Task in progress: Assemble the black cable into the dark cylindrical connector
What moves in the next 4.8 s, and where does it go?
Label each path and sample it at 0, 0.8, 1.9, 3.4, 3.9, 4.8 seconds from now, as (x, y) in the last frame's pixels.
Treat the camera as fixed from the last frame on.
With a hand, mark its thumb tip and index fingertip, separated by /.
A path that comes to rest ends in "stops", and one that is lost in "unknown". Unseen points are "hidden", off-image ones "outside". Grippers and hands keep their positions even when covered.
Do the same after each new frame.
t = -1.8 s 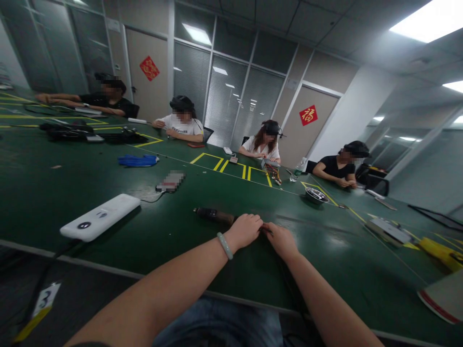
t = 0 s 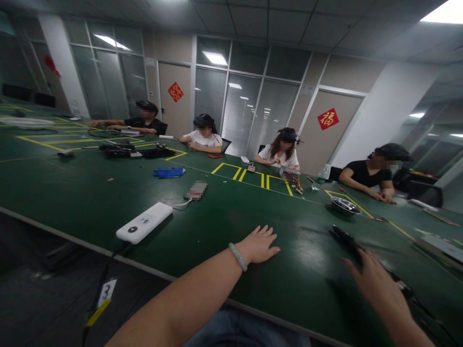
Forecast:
dark cylindrical connector tool: (360, 253) (360, 253) (343, 244) (261, 228) (265, 228) (265, 230)
black cable: (435, 324) (435, 324) (430, 317) (319, 291) (316, 294) (323, 297)
left hand: (281, 250)/(280, 236) (277, 262)/(287, 244) (287, 259)/(291, 243) (289, 246)/(292, 241) (287, 245)/(292, 236) (296, 248)/(292, 242)
right hand: (335, 257)/(343, 242) (263, 258)/(259, 234) (352, 254)/(358, 252) (295, 246)/(296, 253) (302, 240)/(300, 244) (302, 248)/(300, 248)

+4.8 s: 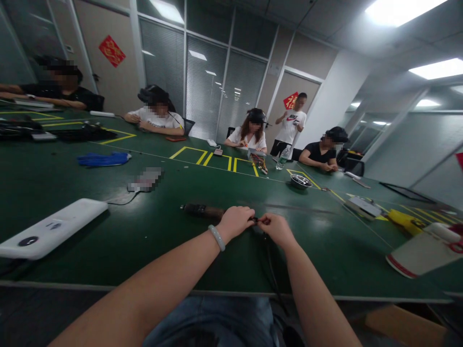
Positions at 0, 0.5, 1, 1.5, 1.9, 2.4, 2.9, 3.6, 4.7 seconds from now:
left hand: (254, 224)/(251, 220) (255, 224)/(251, 220) (254, 224)/(251, 220) (253, 222)/(250, 220) (253, 224)/(251, 219) (253, 222)/(252, 221) (252, 222)/(252, 220) (253, 223)/(252, 221) (247, 233)/(248, 232)

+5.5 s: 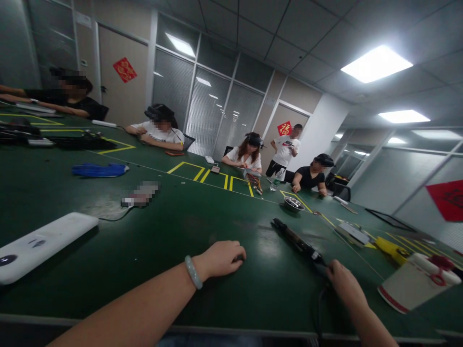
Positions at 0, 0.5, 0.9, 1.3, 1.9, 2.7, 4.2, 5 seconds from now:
dark cylindrical connector tool: (301, 244) (313, 251) (316, 253) (316, 253) (316, 253) (309, 247) (214, 235) (217, 234)
black cable: (320, 305) (343, 322) (357, 305) (357, 305) (357, 305) (356, 302) (289, 302) (267, 286)
left hand: (242, 264)/(244, 260) (243, 264)/(245, 260) (241, 263)/(252, 250) (240, 265)/(251, 250) (243, 265)/(248, 249) (243, 265)/(249, 248) (247, 250)/(250, 246) (252, 248)/(249, 244)
right hand: (328, 270)/(329, 273) (318, 266)/(328, 267) (230, 258)/(230, 234) (229, 260)/(223, 242) (261, 238)/(265, 223) (312, 253)/(320, 253) (261, 275)/(264, 274) (257, 244)/(257, 244)

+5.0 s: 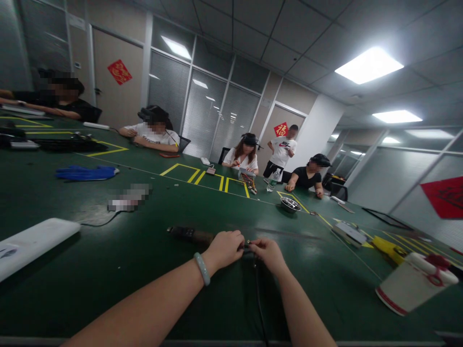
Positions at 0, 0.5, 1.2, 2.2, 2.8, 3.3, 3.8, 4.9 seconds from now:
black cable: (258, 292) (263, 302) (264, 309) (265, 309) (265, 312) (264, 308) (265, 307) (265, 305)

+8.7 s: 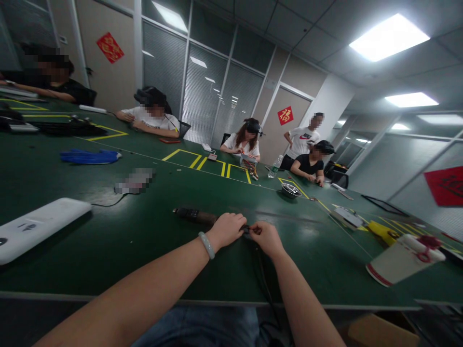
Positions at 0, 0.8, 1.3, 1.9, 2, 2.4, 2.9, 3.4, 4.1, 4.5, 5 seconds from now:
dark cylindrical connector tool: (208, 219) (209, 219) (208, 219) (209, 218) (209, 219) (209, 219) (211, 220) (257, 218) (302, 231) stops
black cable: (265, 278) (265, 278) (265, 278) (266, 278) (266, 278) (267, 280) (264, 279) (283, 272) (310, 272) (327, 271) (327, 271)
left hand: (244, 232)/(243, 227) (244, 232)/(244, 228) (245, 230)/(243, 229) (245, 230)/(243, 228) (244, 230)/(243, 228) (243, 230)/(243, 227) (240, 243)/(243, 244) (233, 251)/(242, 242) (236, 239)/(238, 225) (230, 243)/(240, 227) (235, 240)/(239, 226)
right hand: (252, 232)/(250, 232) (252, 231)/(250, 231) (250, 232)/(249, 232) (250, 230)/(248, 232) (250, 230)/(248, 231) (249, 229)/(246, 229) (247, 228)/(248, 228) (285, 230)/(285, 231) (292, 238)/(302, 232) (214, 239)/(208, 221) (251, 218)/(259, 204)

